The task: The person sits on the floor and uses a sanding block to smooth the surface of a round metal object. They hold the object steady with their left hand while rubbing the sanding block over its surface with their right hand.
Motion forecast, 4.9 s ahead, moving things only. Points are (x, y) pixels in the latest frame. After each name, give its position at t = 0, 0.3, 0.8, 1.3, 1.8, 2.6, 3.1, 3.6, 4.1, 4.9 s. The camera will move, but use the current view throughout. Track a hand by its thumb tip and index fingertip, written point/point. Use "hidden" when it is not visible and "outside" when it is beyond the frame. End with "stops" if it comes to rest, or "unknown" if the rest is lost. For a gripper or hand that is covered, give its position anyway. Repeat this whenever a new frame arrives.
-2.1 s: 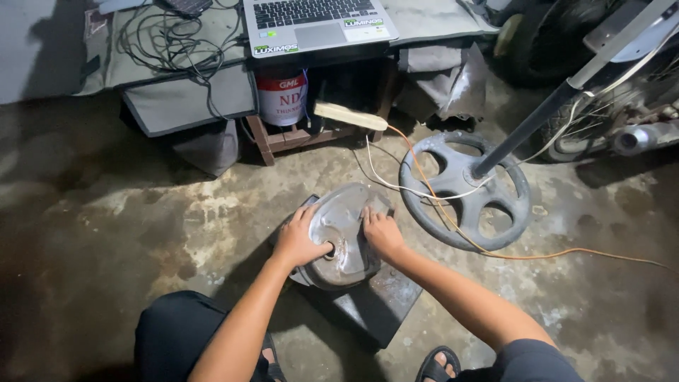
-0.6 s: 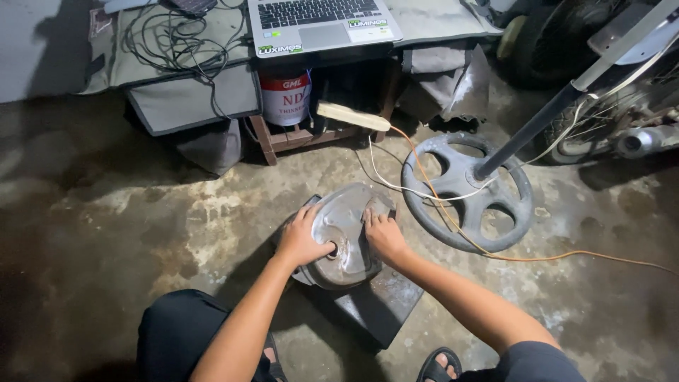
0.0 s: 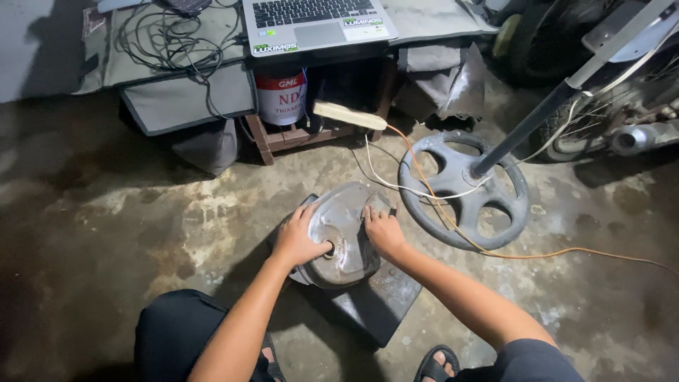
right hand: (373, 226)/(367, 205) (373, 225)/(368, 206) (371, 226)/(364, 207) (370, 230)/(364, 211) (371, 229)/(366, 209) (374, 222)/(370, 204) (374, 224)/(368, 207) (371, 229)/(365, 211) (370, 223)/(368, 207) (392, 223)/(379, 211)

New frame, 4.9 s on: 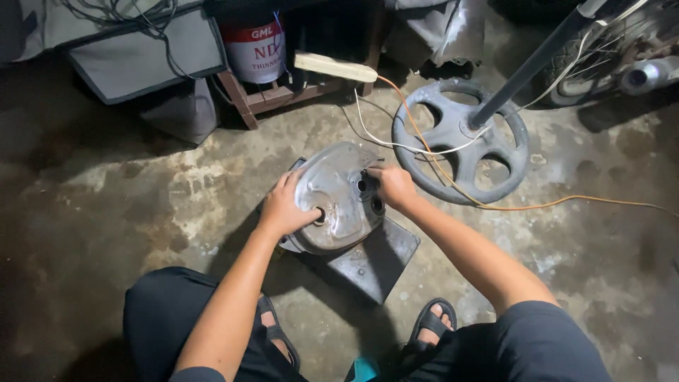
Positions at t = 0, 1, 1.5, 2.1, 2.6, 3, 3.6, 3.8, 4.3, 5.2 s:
small gray sandpaper pad: (375, 169) (366, 170) (367, 172) (361, 173) (363, 171) (359, 177) (361, 173) (357, 178) (361, 173) (362, 175)
right hand: (380, 184)/(366, 173) (365, 177)/(362, 170) (367, 184)/(363, 173) (361, 183)/(358, 172) (361, 181)/(357, 172) (359, 188)/(351, 177) (360, 185)/(348, 174) (356, 192)/(347, 180) (359, 185)/(353, 174) (359, 186)/(354, 174)

